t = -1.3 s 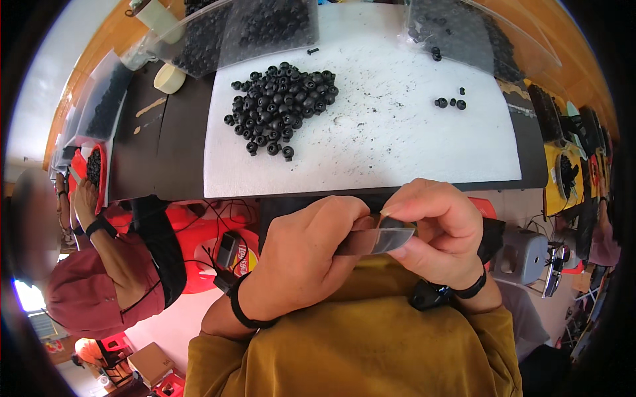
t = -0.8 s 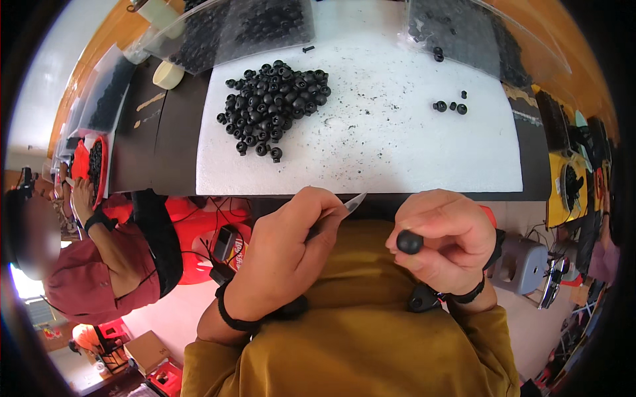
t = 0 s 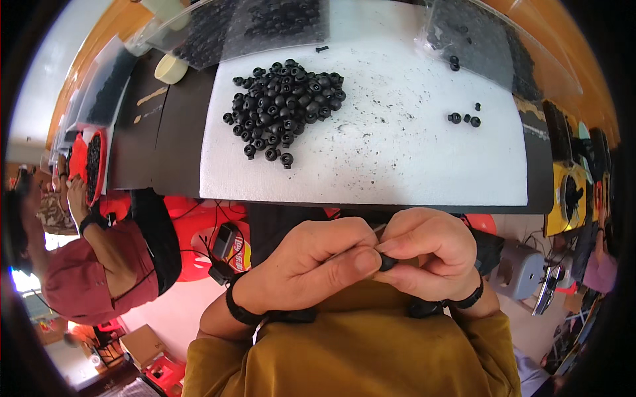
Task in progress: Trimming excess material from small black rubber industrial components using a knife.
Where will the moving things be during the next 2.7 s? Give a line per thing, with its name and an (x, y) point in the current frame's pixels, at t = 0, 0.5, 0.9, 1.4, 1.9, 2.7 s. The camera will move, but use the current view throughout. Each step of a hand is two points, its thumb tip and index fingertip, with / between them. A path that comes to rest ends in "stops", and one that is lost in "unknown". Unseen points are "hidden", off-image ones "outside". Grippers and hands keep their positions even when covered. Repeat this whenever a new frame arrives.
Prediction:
small steel trimming knife: (370, 232) (363, 258) (379, 255) (383, 260) (380, 191) (285, 193)
round black rubber component: (387, 261) (379, 237) (384, 237) (394, 242) (388, 289) (431, 106)
left hand: (373, 257)/(364, 261) (351, 245)/(348, 232) (362, 243)/(353, 234) (364, 249)/(363, 232) (356, 209)/(350, 201) (302, 213)/(305, 213)
right hand: (378, 274)/(386, 247) (375, 259)/(386, 229) (383, 262)/(394, 233) (389, 263)/(402, 237) (384, 286)/(395, 278) (456, 122)/(458, 87)

